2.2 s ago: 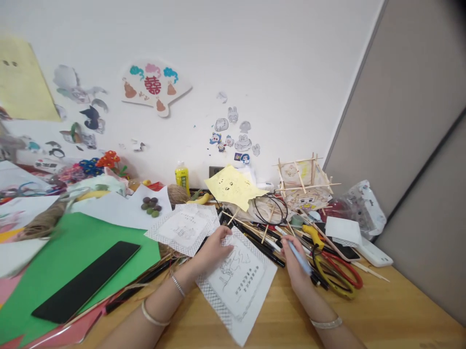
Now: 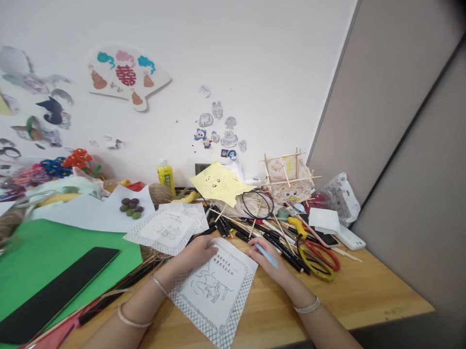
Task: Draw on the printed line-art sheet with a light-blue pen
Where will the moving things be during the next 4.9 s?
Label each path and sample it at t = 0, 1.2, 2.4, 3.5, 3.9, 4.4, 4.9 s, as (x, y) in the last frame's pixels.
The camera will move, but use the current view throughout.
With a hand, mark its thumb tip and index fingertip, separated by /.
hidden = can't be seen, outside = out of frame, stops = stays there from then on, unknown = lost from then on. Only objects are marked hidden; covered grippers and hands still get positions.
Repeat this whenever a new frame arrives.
left hand: (218, 248)/(217, 250) (236, 279)/(248, 272) (237, 281)/(243, 277) (238, 292)/(245, 269) stops
right hand: (250, 249)/(250, 246) (252, 243)/(256, 257) (253, 245)/(257, 259) (248, 247)/(252, 258) (248, 247)/(252, 257) (248, 247)/(251, 256) (250, 245)/(254, 259)

